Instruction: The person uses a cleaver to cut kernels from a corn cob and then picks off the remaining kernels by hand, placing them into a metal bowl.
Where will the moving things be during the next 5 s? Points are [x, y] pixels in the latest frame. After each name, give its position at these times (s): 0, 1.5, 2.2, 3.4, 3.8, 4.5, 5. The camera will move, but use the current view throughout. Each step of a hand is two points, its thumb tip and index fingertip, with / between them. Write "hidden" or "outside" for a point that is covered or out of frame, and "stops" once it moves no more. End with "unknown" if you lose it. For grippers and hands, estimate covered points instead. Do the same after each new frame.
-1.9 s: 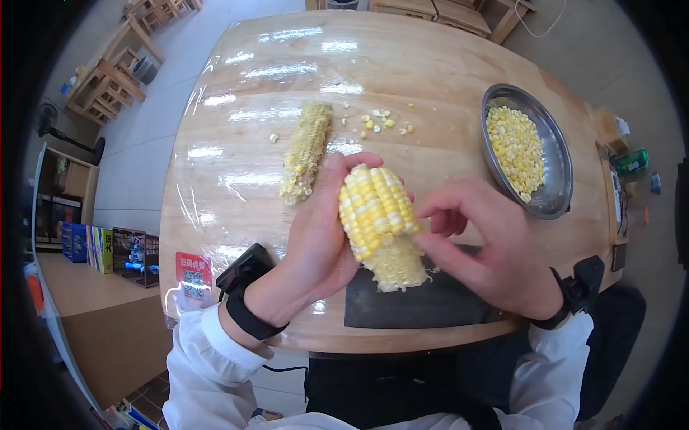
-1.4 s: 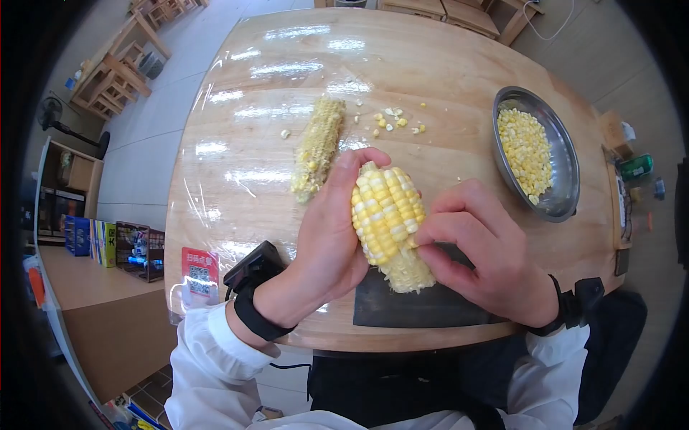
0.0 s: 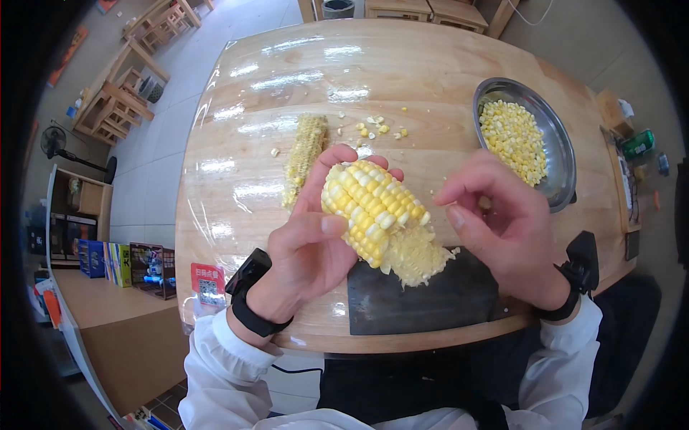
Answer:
partly shelled yellow corn cob: [383, 220] [367, 212] [369, 233] [376, 231] [372, 227] [373, 219] [362, 225]
left hand: [340, 223]/[356, 150] [377, 247]/[338, 191] [314, 231]/[340, 155] [347, 255]/[349, 174] [326, 233]/[340, 161] [350, 232]/[338, 170] [372, 259]/[348, 208]
right hand: [451, 222]/[447, 200] [419, 226]/[426, 217] [520, 148]/[520, 143] [424, 261]/[431, 244] [439, 214]/[438, 200] [422, 224]/[432, 216] [411, 228]/[417, 217]

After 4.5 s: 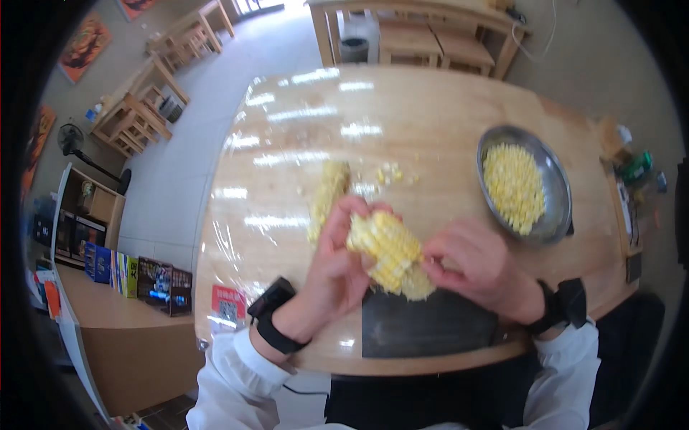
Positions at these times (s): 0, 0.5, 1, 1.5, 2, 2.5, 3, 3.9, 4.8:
partly shelled yellow corn cob: [392, 253] [384, 257] [389, 259] [393, 257] [391, 256] [397, 265] [382, 246] [381, 244] [345, 218]
cleaver with wooden handle: [439, 322] [439, 322] [439, 322] [439, 322] [439, 322] [439, 322] [439, 322] [439, 322] [483, 313]
left hand: [372, 263]/[364, 212] [391, 285]/[375, 243] [363, 261]/[364, 200] [375, 266]/[378, 202] [374, 260]/[376, 203] [382, 267]/[379, 217] [390, 272]/[357, 220] [367, 243]/[350, 190] [302, 181]/[367, 174]
right hand: [431, 257]/[440, 251] [422, 261]/[427, 252] [521, 196]/[524, 191] [411, 287]/[425, 244] [432, 282]/[424, 266] [430, 283]/[429, 274] [424, 262]/[428, 252] [424, 261]/[428, 256] [522, 351]/[531, 330]

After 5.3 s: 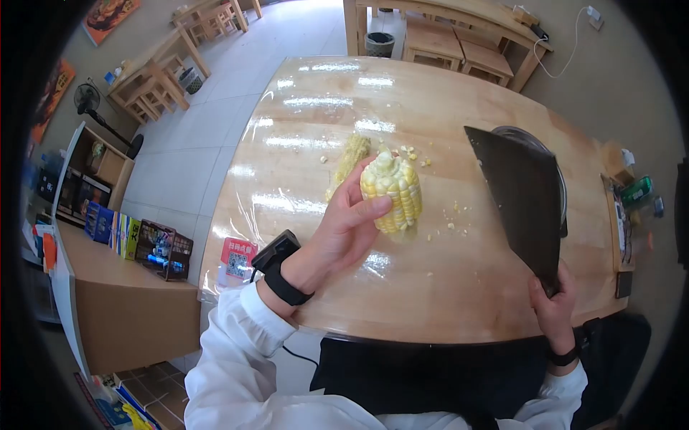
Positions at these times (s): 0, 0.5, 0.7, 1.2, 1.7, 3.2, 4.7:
partly shelled yellow corn cob: [392, 195] [349, 297] [338, 297] [337, 293] [335, 290] [343, 294] [349, 294]
cleaver with wooden handle: [527, 210] [501, 275] [458, 336] [440, 368] [441, 360] [518, 265] [444, 270]
left hand: [386, 197]/[393, 157] [338, 316]/[339, 266] [329, 325]/[327, 272] [328, 321]/[326, 269] [328, 317]/[324, 267] [334, 319]/[331, 279] [346, 321]/[329, 280]
right hand: [531, 284]/[536, 262] [521, 342]/[517, 318] [502, 348]/[488, 324] [481, 368]/[476, 339] [482, 365]/[478, 331] [512, 334]/[512, 334] [411, 315]/[392, 331]

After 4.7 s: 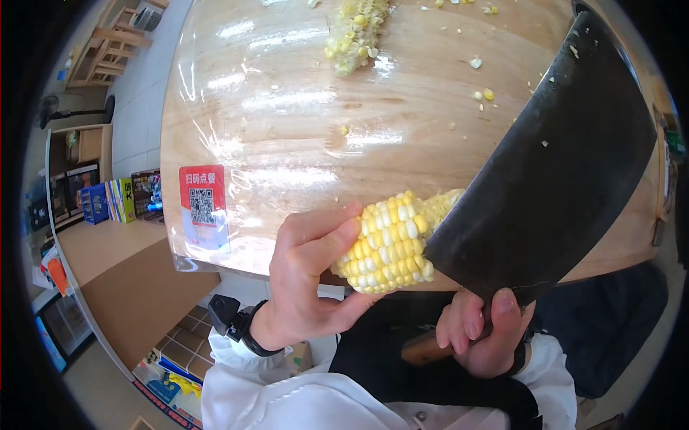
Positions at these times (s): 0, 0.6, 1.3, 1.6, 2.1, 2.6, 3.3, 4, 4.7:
partly shelled yellow corn cob: [395, 240] [397, 246] [384, 235] [385, 235] [381, 236] [382, 232] [409, 229] [542, 62] [521, 49]
cleaver with wooden handle: [551, 188] [562, 177] [541, 164] [537, 157] [532, 148] [529, 139] [582, 116] hidden hidden
left hand: [389, 282]/[352, 224] [387, 282]/[356, 242] [386, 275]/[334, 228] [385, 275]/[343, 230] [380, 274]/[332, 230] [382, 269]/[347, 218] [421, 303]/[404, 141] [555, 130]/outside [536, 101]/outside
right hand: [516, 286]/[477, 309] [521, 297]/[484, 306] [508, 269]/[481, 301] [497, 270]/[480, 303] [510, 263]/[488, 303] [506, 256]/[495, 303] [562, 255]/[554, 298] [663, 144]/[658, 194] [633, 95]/[633, 132]

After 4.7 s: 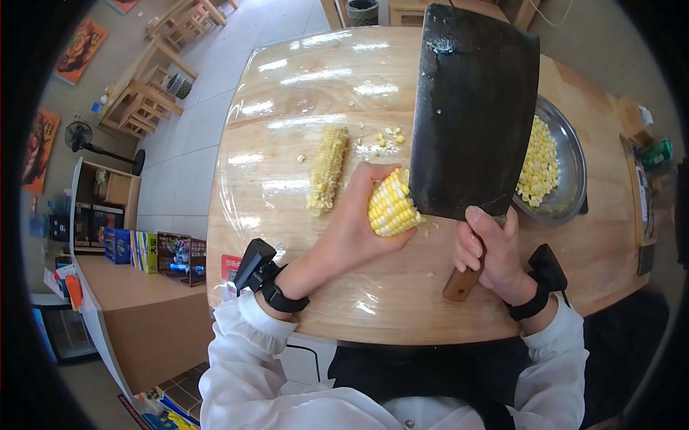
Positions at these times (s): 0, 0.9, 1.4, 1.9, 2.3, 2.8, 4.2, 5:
partly shelled yellow corn cob: [395, 203] [397, 216] [391, 202] [399, 220] [388, 204] [393, 205] [436, 219] [428, 210]
cleaver with wooden handle: [474, 131] [482, 144] [496, 144] [480, 148] [460, 149] [500, 141] [515, 145] [491, 150]
left hand: [409, 228]/[396, 169] [419, 250]/[406, 183] [401, 231]/[385, 167] [420, 256]/[406, 184] [403, 231]/[385, 170] [401, 251]/[393, 173] [426, 240]/[441, 182] [438, 243]/[432, 180]
right hand: [471, 206]/[473, 230] [473, 213]/[472, 231] [481, 214]/[478, 230] [474, 217]/[471, 228] [467, 215]/[466, 226] [497, 211]/[480, 203] [472, 224]/[486, 196] [467, 216]/[473, 190]

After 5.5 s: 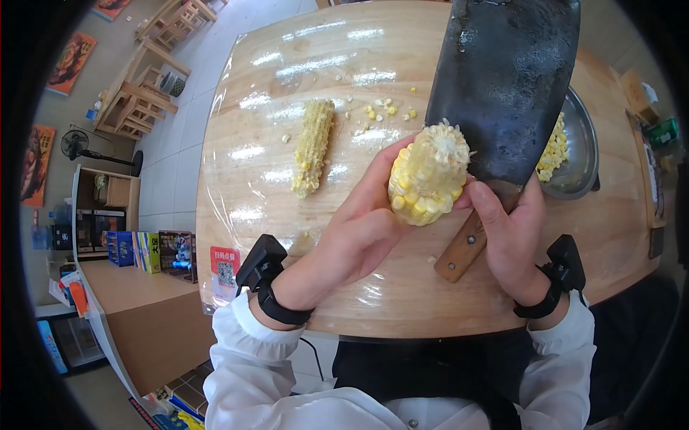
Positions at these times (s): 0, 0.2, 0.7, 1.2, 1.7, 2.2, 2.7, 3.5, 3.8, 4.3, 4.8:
partly shelled yellow corn cob: [430, 175] [433, 179] [434, 176] [398, 184] [397, 204] [386, 208] [384, 211] stops
cleaver with wooden handle: [502, 107] [502, 107] [497, 109] [616, 115] [580, 104] [545, 94] [505, 94] [477, 107] [481, 106] [471, 108] [467, 105]
left hand: [406, 225]/[426, 140] [412, 221]/[429, 142] [421, 219]/[424, 142] [400, 238]/[405, 156] [347, 214]/[401, 164] [348, 190]/[406, 183] [361, 177]/[406, 193] [360, 179]/[407, 209] [348, 172]/[402, 199] [355, 168]/[402, 203] [353, 169]/[405, 204]
right hand: [472, 187]/[481, 160] [461, 201]/[484, 158] [461, 187]/[479, 154] [589, 186]/[570, 163] [532, 226]/[517, 198] [510, 223]/[498, 209] [498, 204]/[490, 203] [477, 207]/[474, 216] [476, 207]/[472, 218] [471, 204]/[464, 207] [465, 204]/[462, 213]

